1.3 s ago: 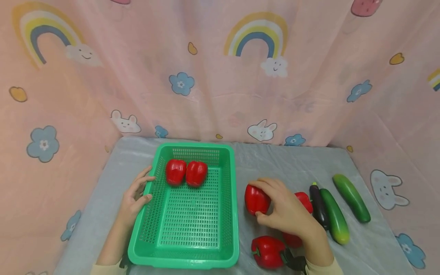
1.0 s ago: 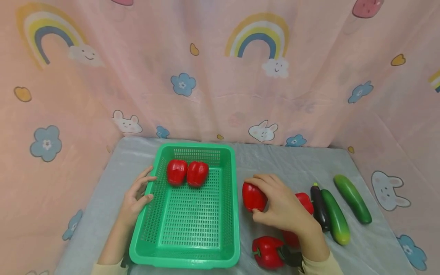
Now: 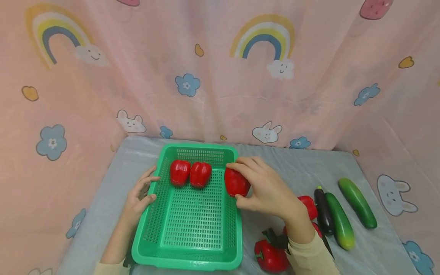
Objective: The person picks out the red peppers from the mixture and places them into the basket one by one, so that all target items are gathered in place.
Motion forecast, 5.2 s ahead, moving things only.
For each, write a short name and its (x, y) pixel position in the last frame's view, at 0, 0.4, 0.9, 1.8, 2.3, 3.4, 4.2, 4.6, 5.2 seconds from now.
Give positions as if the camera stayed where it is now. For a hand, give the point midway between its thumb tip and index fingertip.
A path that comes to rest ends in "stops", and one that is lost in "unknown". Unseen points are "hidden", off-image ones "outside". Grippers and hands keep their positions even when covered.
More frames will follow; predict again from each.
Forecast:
red bell pepper: (236, 182) (226, 178) (218, 173) (197, 177) (182, 184) (176, 203) (177, 203) (174, 204) (174, 205)
right hand: (241, 181) (230, 177) (222, 172) (201, 176) (190, 182) (182, 201) (184, 200) (187, 200) (188, 197)

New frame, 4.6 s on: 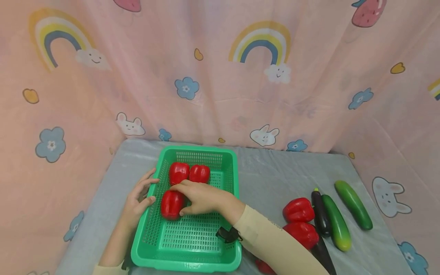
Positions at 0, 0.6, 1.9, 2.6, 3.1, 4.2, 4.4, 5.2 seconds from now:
right hand: (185, 201) (186, 198) (188, 194) (207, 195) (224, 196) (270, 195) (278, 195) (299, 196)

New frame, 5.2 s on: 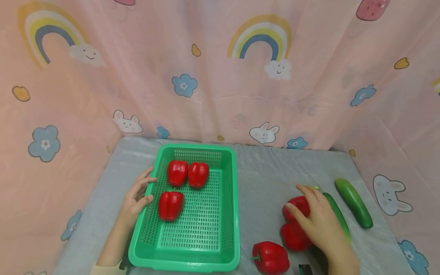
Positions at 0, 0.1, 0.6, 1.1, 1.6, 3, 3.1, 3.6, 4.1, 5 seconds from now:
red bell pepper: (297, 209) (297, 209) (297, 209) (296, 210) (296, 208) (294, 201) (294, 200) (287, 196) (273, 195) (263, 194)
right hand: (298, 195) (300, 195) (303, 202) (302, 204) (301, 202) (299, 196) (299, 196) (290, 192) (276, 191) (267, 189)

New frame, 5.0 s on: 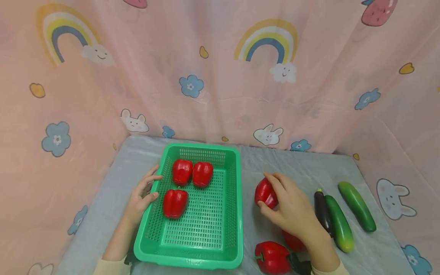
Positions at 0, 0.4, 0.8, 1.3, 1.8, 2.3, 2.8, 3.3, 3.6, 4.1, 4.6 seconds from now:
red bell pepper: (267, 192) (261, 192) (253, 191) (246, 188) (231, 189) (218, 191) (205, 197) (202, 201) stops
right hand: (270, 189) (264, 188) (255, 188) (248, 184) (234, 187) (219, 188) (207, 194) (203, 200) stops

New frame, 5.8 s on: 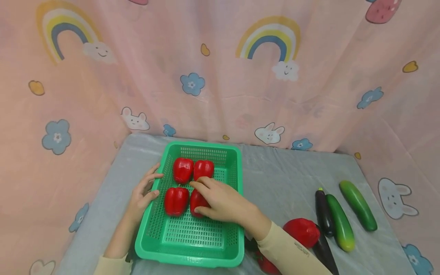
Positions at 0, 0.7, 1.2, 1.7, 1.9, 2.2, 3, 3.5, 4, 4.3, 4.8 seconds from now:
red bell pepper: (302, 232) (302, 232) (302, 232) (302, 232) (302, 232) (302, 232) (300, 230) (300, 229) (301, 228) (301, 225) (287, 217)
right hand: (203, 196) (230, 199) (259, 205) (300, 215) (306, 221) (311, 224) (305, 234) (306, 231) (308, 227) (308, 222) (294, 212)

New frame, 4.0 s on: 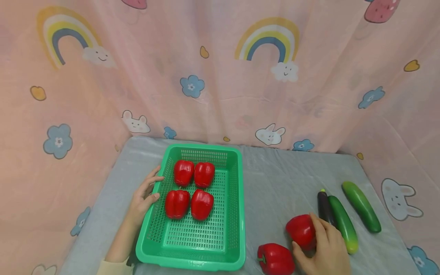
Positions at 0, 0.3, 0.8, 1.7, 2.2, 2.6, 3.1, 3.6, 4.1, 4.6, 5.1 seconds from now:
red bell pepper: (302, 231) (303, 227) (288, 219) (269, 207) (253, 203) (241, 197) (224, 195) (211, 197) (197, 192) (187, 184) (178, 189)
right hand: (310, 229) (310, 224) (296, 214) (279, 203) (262, 200) (250, 197) (234, 196) (222, 196) (207, 192) (198, 184) (188, 189)

